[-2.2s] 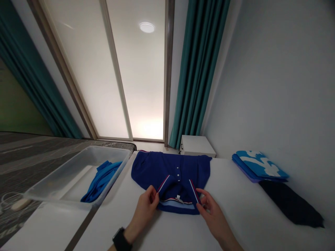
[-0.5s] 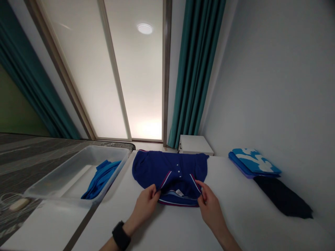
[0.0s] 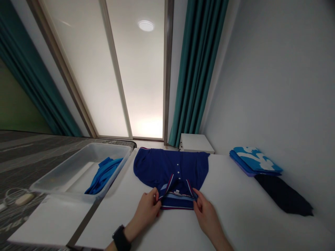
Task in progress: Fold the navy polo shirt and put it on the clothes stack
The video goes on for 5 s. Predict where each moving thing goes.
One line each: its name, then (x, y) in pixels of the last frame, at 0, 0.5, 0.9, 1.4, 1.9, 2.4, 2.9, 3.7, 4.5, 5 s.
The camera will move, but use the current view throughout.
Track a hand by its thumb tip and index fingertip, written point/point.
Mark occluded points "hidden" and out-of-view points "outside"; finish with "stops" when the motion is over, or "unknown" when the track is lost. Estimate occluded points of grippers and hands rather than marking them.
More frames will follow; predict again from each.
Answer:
left hand: (157, 204)/(157, 202) (162, 198)/(157, 198) (158, 205)/(158, 205) (157, 207)/(161, 204) (164, 201)/(170, 190) (164, 208)/(173, 203) (161, 203)/(177, 191) (181, 220)/(190, 200) (168, 202)/(174, 187) (162, 200)/(169, 187)
right hand: (196, 201)/(193, 190) (191, 200)/(191, 198) (191, 194)/(191, 187) (196, 194)/(191, 190) (198, 206)/(190, 194) (207, 212)/(191, 203) (194, 202)/(178, 191) (206, 207)/(197, 196) (182, 205)/(175, 188) (181, 185)/(174, 182)

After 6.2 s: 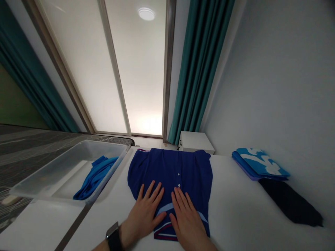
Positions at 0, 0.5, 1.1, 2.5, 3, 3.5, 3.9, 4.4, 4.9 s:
navy polo shirt: (174, 172) (174, 172) (175, 174) (174, 179) (174, 182) (174, 180) (174, 180) (173, 179) (177, 175)
left hand: (165, 213)/(167, 190) (185, 207)/(184, 186) (183, 220)/(184, 195) (160, 196)/(161, 180) (152, 166)/(151, 157) (146, 166)/(144, 158) (143, 168)/(141, 160) (140, 153)/(141, 152) unknown
right hand: (171, 214)/(171, 194) (186, 185)/(186, 174) (184, 198)/(184, 184) (183, 195)/(185, 180) (189, 176)/(190, 167) (207, 178)/(209, 170) (215, 180)/(217, 177) (184, 170)/(180, 164) (159, 162)/(156, 157)

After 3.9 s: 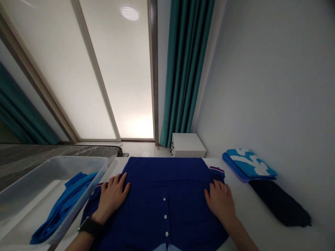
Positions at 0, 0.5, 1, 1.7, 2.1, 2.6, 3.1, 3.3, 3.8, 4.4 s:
navy polo shirt: (163, 194) (163, 193) (166, 188) (164, 192) (166, 192) (168, 191) (166, 191) stops
left hand: (128, 183)/(126, 173) (125, 166)/(126, 164) unknown
right hand: (207, 189)/(209, 184) (174, 180)/(170, 174) (147, 174)/(143, 168) (146, 175)/(144, 170) (135, 164)/(133, 159) (136, 164)/(136, 159) (139, 163)/(142, 157) (144, 161)/(145, 157) (155, 157)/(156, 159) (151, 163)/(154, 157)

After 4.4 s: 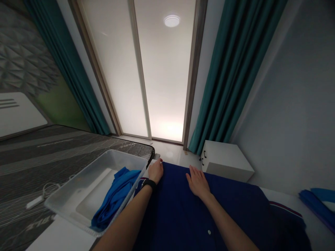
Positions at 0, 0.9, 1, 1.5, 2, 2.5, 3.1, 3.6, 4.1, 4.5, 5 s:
navy polo shirt: (204, 216) (202, 215) (203, 216) (201, 217) (202, 218) (197, 213) (194, 210) (195, 211) (196, 212) (196, 213) (199, 214)
left hand: (161, 164)/(162, 162) (178, 176)/(173, 166) (177, 176)/(173, 166) (207, 189)/(206, 177) (215, 189)/(214, 177) (249, 198)/(248, 190) (252, 201)/(249, 189) (253, 202)/(250, 189) (253, 202)/(250, 189) (253, 202)/(250, 189) (246, 198)/(248, 192)
right hand: (187, 174)/(189, 166) (189, 178)/(191, 169) (192, 182)/(194, 172) (226, 196)/(228, 184) (236, 205)/(238, 193) (266, 211)/(256, 198) (257, 187)/(259, 187) (272, 193)/(268, 188) (271, 201)/(268, 191) (291, 217)/(282, 206) (251, 211)/(246, 197)

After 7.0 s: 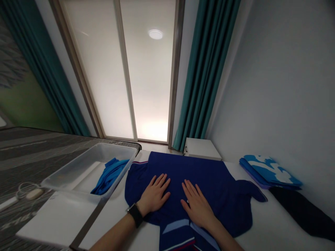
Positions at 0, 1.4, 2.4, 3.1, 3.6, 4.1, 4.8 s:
left hand: (170, 193)/(171, 179) (169, 185)/(170, 174) (163, 199)/(165, 184) (175, 184)/(175, 173) (163, 165)/(159, 158) (153, 175)/(154, 167) (137, 179)/(142, 176)
right hand: (181, 200)/(182, 184) (208, 188)/(208, 178) (211, 204)/(211, 190) (193, 190)/(192, 180) (204, 176)/(207, 168) (195, 177)/(193, 170) (139, 169)/(137, 168)

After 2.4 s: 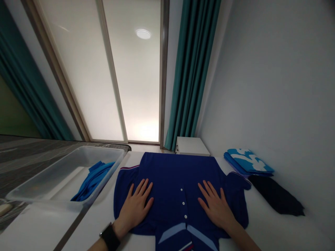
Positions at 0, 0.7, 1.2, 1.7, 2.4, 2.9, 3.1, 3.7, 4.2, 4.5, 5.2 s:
navy polo shirt: (177, 188) (177, 188) (178, 187) (178, 189) (174, 184) (173, 183) (172, 183) (173, 184) (174, 183) (178, 184) (180, 187)
left hand: (151, 199)/(153, 184) (163, 183)/(164, 171) (152, 165)/(148, 159) (142, 175)/(142, 168) (124, 182)/(129, 178) (122, 180)/(116, 170) (120, 173)/(122, 171) (117, 171)/(120, 169) (132, 169)/(132, 169) (154, 186)/(159, 181) (121, 220)/(134, 202)
right hand: (198, 198)/(199, 185) (181, 186)/(181, 177) (192, 172)/(195, 165) (184, 174)/(182, 167) (126, 171)/(124, 170) (123, 170)/(121, 170) (122, 170)/(117, 168) (136, 163)/(131, 163) (138, 157)/(134, 158) (152, 161)/(150, 166) (158, 170)/(156, 161)

